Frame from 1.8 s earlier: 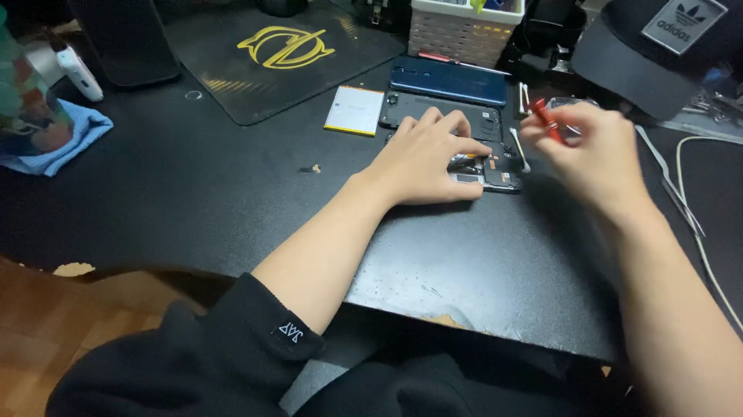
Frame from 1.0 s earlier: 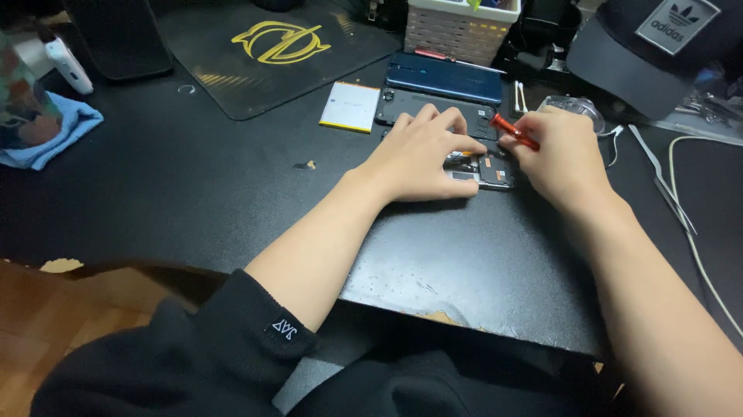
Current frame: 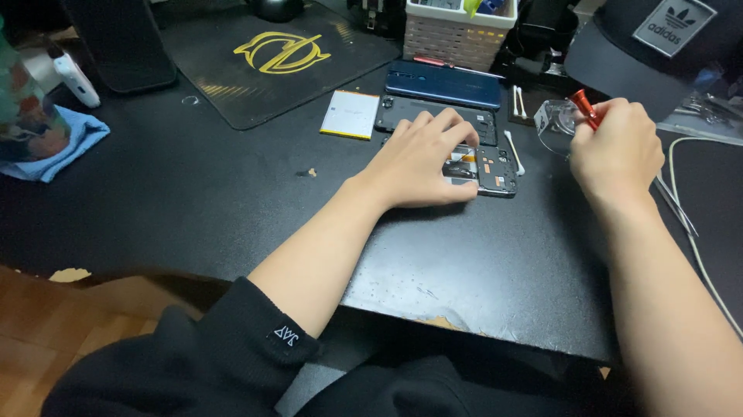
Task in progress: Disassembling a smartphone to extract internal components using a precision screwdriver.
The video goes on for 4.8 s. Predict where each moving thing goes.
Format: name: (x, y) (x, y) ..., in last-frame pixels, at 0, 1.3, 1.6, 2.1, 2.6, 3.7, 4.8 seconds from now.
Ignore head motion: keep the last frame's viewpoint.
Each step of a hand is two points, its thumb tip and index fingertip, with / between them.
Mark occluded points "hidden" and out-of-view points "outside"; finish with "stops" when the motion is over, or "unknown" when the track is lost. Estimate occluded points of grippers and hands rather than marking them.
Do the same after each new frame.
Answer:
red precision screwdriver: (591, 116) (536, 157) (531, 158) (549, 141) (548, 146) (551, 141) (531, 140)
black motherboard cover plate: (497, 170) (502, 164) (505, 163) (513, 141) (516, 150) (521, 140) (493, 131)
left hand: (475, 188)/(472, 152) (480, 186)/(484, 159) (480, 187)/(486, 157) (488, 149)/(490, 120) (491, 140)/(508, 132) (496, 127)/(503, 132) (470, 95)/(525, 79)
right hand: (586, 119)/(589, 118) (492, 193)/(497, 129) (494, 193)/(491, 142) (502, 168)/(504, 125) (504, 178)/(491, 135) (514, 179)/(515, 94) (504, 153)/(497, 144)

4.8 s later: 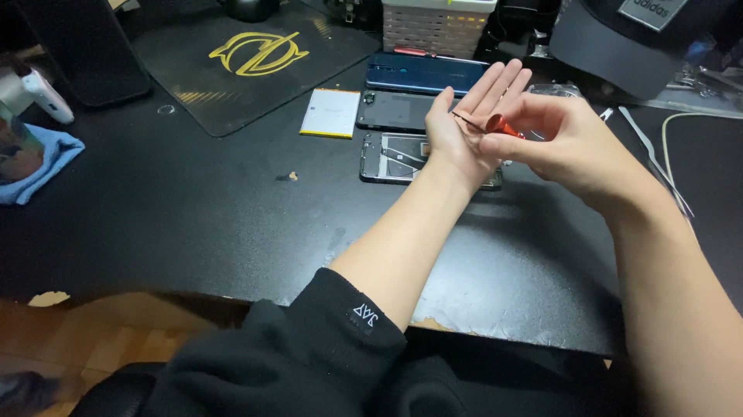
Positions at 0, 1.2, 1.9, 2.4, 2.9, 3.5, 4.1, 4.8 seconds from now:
red precision screwdriver: (509, 130) (569, 86) (553, 92) (693, 60) (618, 84) (571, 121) (562, 130) outside
black motherboard cover plate: (470, 123) (511, 117) (504, 123) (613, 57) (540, 112) (539, 162) (532, 173) (536, 177)
left hand: (449, 85)/(504, 65) (493, 89)/(536, 72) (483, 86)/(536, 64) (478, 85)/(534, 68) (431, 65)/(471, 36) (431, 71)/(470, 44) (439, 73)/(482, 47) (552, 58)/(600, 39)
right hand: (481, 144)/(474, 136) (535, 86)/(536, 88) (518, 98)/(518, 97) (650, 36)/(649, 68) (567, 87)/(573, 92) (549, 131)/(548, 138) (535, 140)/(545, 135) (696, 81)/(678, 87)

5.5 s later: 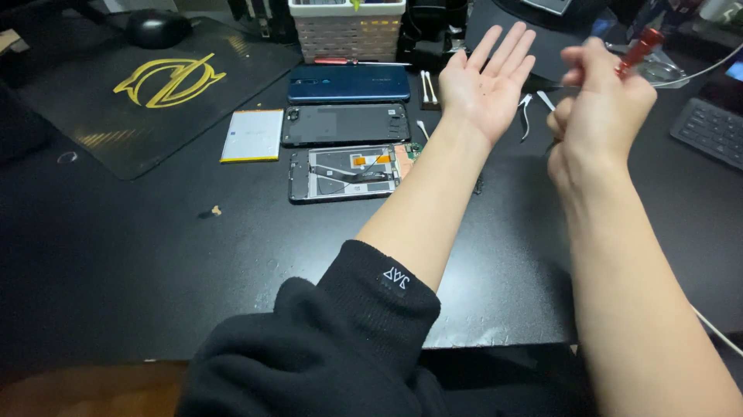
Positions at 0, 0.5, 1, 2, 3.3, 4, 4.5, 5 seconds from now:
red precision screwdriver: (632, 58) (494, 91) (488, 76) (512, 78) (502, 71) (517, 82) (523, 94) (486, 147)
black motherboard cover plate: (478, 183) (478, 183) (478, 183) (478, 183) (478, 183) (478, 183) (478, 183) (461, 168)
left hand: (459, 52)/(500, 27) (429, 65)/(474, 46) (408, 78)/(446, 57) (387, 82)/(429, 51) (380, 75)/(427, 45) (363, 75)/(406, 43) (216, 53)/(228, 24) (271, 117)/(283, 109)
right hand: (592, 40)/(568, 55) (455, 112)/(453, 101) (466, 86)/(466, 73) (489, 91)/(487, 92) (474, 79)/(468, 76) (491, 87)/(496, 94) (490, 126)/(489, 117) (465, 193)/(481, 158)

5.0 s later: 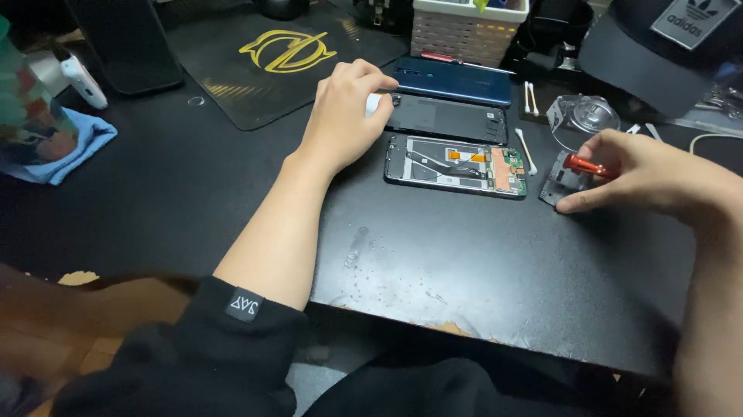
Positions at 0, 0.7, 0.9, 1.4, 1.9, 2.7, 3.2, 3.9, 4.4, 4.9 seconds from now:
red precision screwdriver: (592, 168) (519, 55) (495, 65) (463, 74) (480, 53) (593, 79) (576, 83) (571, 85) (531, 106) (549, 90)
opened smartphone chassis with circuit board: (455, 166) (455, 166) (455, 166) (455, 166) (455, 166) (459, 166) (459, 167) (469, 195) (444, 203) (447, 204)
black motherboard cover plate: (564, 182) (452, 90) (434, 96) (412, 105) (417, 109) stops
left hand: (386, 98)/(397, 93) (376, 104)/(392, 110) (381, 108)/(395, 118) (383, 114)/(392, 127) (386, 116)/(394, 125) (456, 190)/(445, 141) (458, 193)/(443, 145) (432, 176)/(463, 168) (433, 155)/(440, 112) (482, 173)/(437, 151)
right hand: (558, 208)/(581, 178) (482, 83)/(483, 79) (458, 95)/(483, 89) (447, 108)/(462, 97) (455, 59)/(484, 68) (588, 59)/(573, 57) (567, 63)/(558, 64) (561, 65)/(561, 73) (519, 97)/(516, 98) (543, 76)/(537, 75)

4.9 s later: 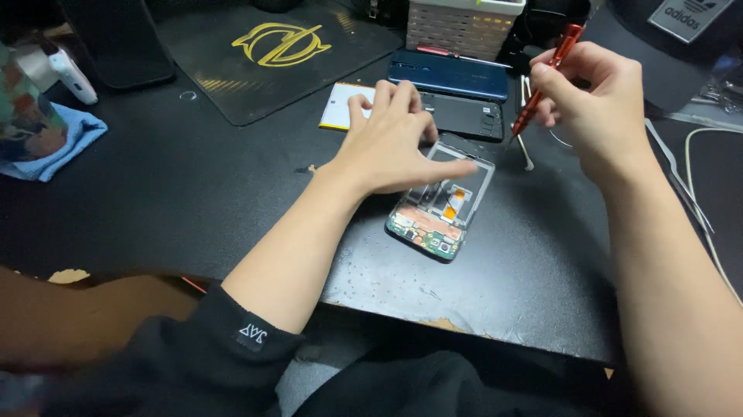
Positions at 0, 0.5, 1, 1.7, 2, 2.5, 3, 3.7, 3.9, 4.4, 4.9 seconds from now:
red precision screwdriver: (543, 83) (551, 72) (548, 75) (535, 78) (526, 77) (531, 80) (539, 77) (535, 80) (532, 80) (533, 80) (526, 82)
opened smartphone chassis with circuit board: (441, 199) (452, 183) (450, 167) stops
left hand: (475, 168)/(431, 146) (477, 209)/(462, 149) (465, 195)/(467, 157) (466, 195)/(468, 158) (467, 195)/(467, 159) (529, 194)/(476, 147) (523, 188)/(473, 150) (518, 189)/(469, 147) stops
right hand: (536, 70)/(531, 69) (549, 63)/(571, 30) (542, 67)/(585, 30) (528, 72)/(565, 31) (517, 75)/(551, 32) (515, 79)/(560, 34) (525, 80)/(570, 33) (517, 85)/(567, 32) (518, 86)/(559, 32) (526, 88)/(556, 27) (508, 89)/(552, 26)

